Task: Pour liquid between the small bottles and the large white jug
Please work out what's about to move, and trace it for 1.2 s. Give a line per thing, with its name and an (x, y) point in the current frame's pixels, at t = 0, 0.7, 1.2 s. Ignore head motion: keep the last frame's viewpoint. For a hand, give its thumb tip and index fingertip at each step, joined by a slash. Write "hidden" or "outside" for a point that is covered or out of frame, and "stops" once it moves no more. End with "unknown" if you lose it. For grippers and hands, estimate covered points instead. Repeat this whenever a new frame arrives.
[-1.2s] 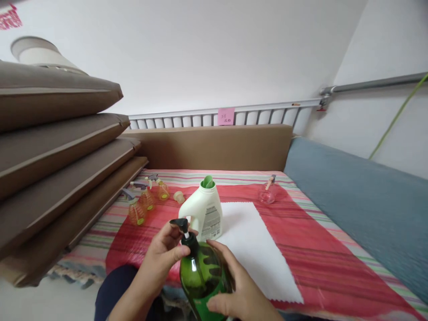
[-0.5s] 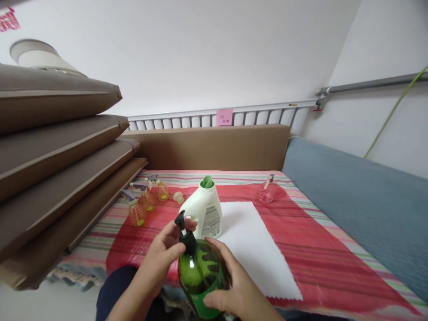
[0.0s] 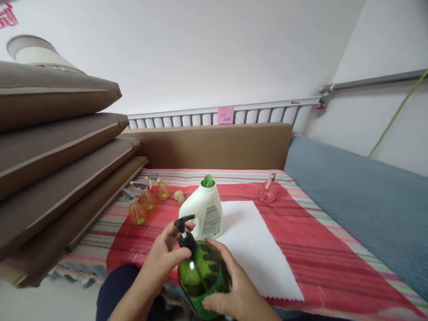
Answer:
green pump bottle: (202, 277) (197, 277) (183, 282)
left hand: (188, 248)/(190, 225) (190, 252)/(192, 229) (176, 276)/(192, 263)

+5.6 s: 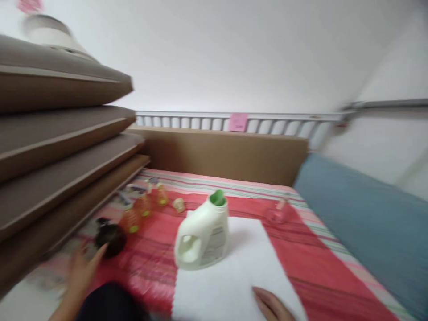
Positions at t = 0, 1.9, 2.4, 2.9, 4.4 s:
clear pink spray bottle: (278, 215) hidden outside outside outside
grey and peach trigger spray head: (283, 201) hidden (280, 280) outside (193, 289)

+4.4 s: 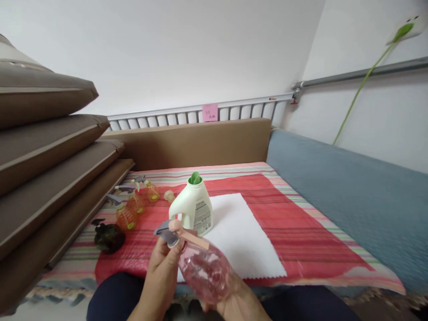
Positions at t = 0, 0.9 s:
clear pink spray bottle: (205, 270) (212, 261)
grey and peach trigger spray head: (173, 233) (109, 224)
left hand: (180, 236)/(180, 223) (130, 227)/(132, 218)
right hand: (225, 267)/(204, 238) (225, 254)/(213, 253)

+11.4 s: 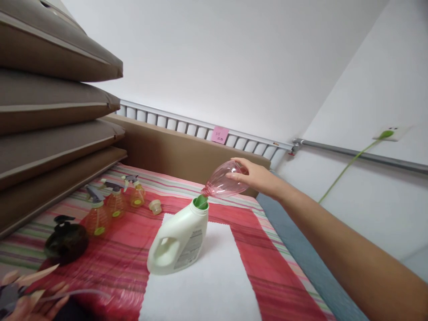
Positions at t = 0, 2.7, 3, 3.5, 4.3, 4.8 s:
clear pink spray bottle: (227, 179) (205, 293) (201, 317) (201, 320) outside outside
grey and peach trigger spray head: hidden (17, 271) (115, 274) (144, 315) (193, 311) (159, 293)
right hand: (225, 174)/(229, 161) (222, 279)/(203, 281) (223, 297)/(200, 294) (225, 303)/(201, 299) (211, 306)/(186, 313) (184, 297)/(157, 306)

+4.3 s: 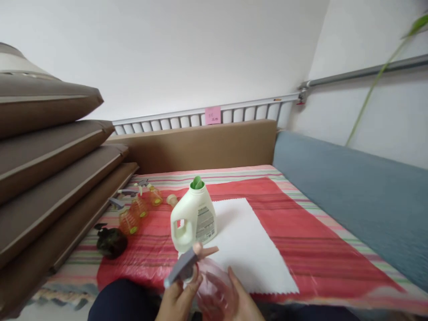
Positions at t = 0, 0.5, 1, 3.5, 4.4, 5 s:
clear pink spray bottle: (215, 291) (187, 282) (157, 275) (159, 231) stops
grey and peach trigger spray head: (186, 264) (162, 258) (129, 254) (157, 207) stops
left hand: (201, 271)/(200, 253) (176, 264)/(180, 248) (148, 258)/(150, 253) (141, 241)/(135, 232) (186, 234)/(198, 242) (132, 226)/(148, 237)
right hand: (225, 265)/(206, 274) (197, 261)/(179, 272) (170, 250)/(152, 268) (225, 245)/(216, 245) (244, 240)/(229, 222) (269, 226)/(243, 217)

